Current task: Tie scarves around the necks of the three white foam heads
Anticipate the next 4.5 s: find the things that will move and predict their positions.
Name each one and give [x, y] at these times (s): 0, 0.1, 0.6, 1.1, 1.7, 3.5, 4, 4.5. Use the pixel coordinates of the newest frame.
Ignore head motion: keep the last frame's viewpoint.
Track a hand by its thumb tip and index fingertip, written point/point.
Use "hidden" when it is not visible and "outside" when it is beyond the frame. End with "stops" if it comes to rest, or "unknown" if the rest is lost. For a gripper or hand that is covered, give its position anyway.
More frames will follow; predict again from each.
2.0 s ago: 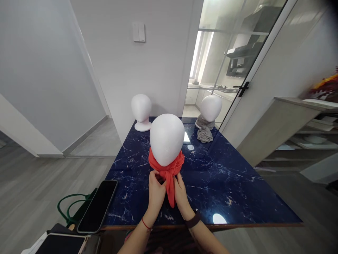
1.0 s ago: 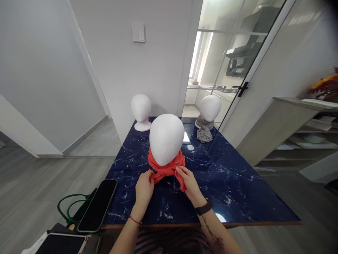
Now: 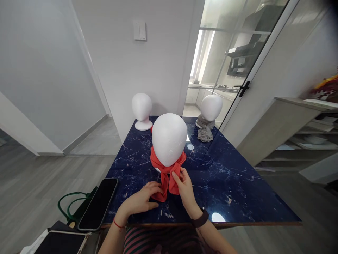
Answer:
white foam head: [169, 139] [169, 139] [169, 139] [169, 139] [169, 139] hidden hidden [225, 122]
coral sheer scarf: [168, 172] [168, 173] [168, 174] [169, 175] [170, 175] hidden hidden [222, 146]
left hand: [156, 202]/[163, 196] [157, 192]/[162, 182] [168, 169]/[156, 149] [163, 170]/[148, 156] [156, 169]/[154, 167] [183, 161]/[182, 154] stops
right hand: [174, 173]/[175, 170] [177, 171]/[176, 171] [175, 169]/[171, 173] [176, 177]/[178, 173] [186, 172]/[183, 168] unknown

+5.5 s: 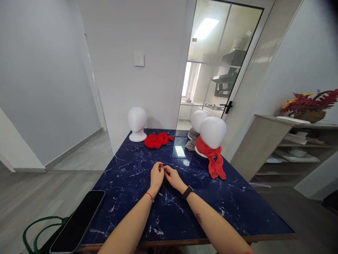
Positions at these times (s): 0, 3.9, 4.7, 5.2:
white foam head: [137, 122] [155, 142] [161, 142] [161, 143]
bright red scarf: [157, 140] [194, 158] [196, 159] [192, 158]
left hand: [161, 168]/[164, 165] [161, 160]/[151, 153] [164, 162]/[154, 153] [161, 167]/[150, 160]
right hand: [164, 172]/[160, 170] [210, 154]/[210, 154] [192, 165]/[192, 166] [196, 157]/[193, 156]

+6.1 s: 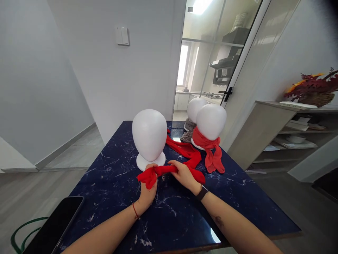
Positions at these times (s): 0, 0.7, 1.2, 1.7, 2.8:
bright red scarf: [182, 167] [180, 164] [182, 169] [174, 176] [168, 176]
left hand: [157, 172]/[157, 167] [168, 185]/[170, 171] [161, 180]/[165, 167] [170, 181]/[170, 183] unknown
right hand: [172, 170]/[168, 163] [179, 165]/[174, 161] [170, 175]/[166, 171] [171, 175]/[167, 169] [195, 170]/[190, 174]

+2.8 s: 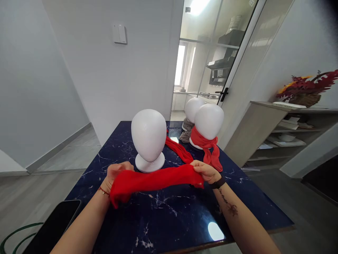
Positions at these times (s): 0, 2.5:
bright red scarf: [168, 177] [176, 145]
right hand: [195, 170]/[190, 174] [179, 120]/[179, 123]

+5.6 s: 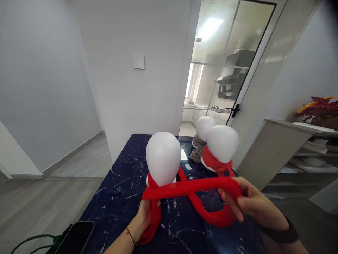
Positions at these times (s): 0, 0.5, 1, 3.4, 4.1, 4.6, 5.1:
bright red scarf: [185, 188] [148, 178] [154, 193] [179, 203] [151, 185] [156, 191] [162, 204]
left hand: [152, 185]/[157, 190] [153, 184]/[158, 189] [156, 185]/[161, 186] [154, 185]/[159, 182] [162, 193]/[161, 185] [162, 191]/[161, 189] [160, 194]/[161, 204]
right hand: [231, 197]/[218, 200] [158, 125]/[157, 128] unknown

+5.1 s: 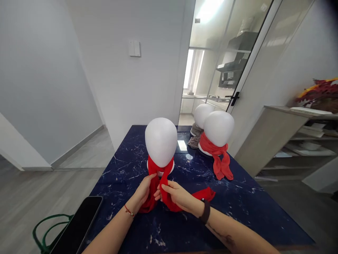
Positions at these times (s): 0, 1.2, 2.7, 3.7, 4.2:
left hand: [158, 173]/[160, 181] [163, 186]/[166, 191] [156, 180]/[164, 174] [153, 176]/[146, 165] [157, 176]/[156, 176]
right hand: [162, 185]/[159, 190] [162, 191]/[161, 175] [165, 188]/[166, 176] [165, 189]/[165, 171] [165, 186]/[166, 168]

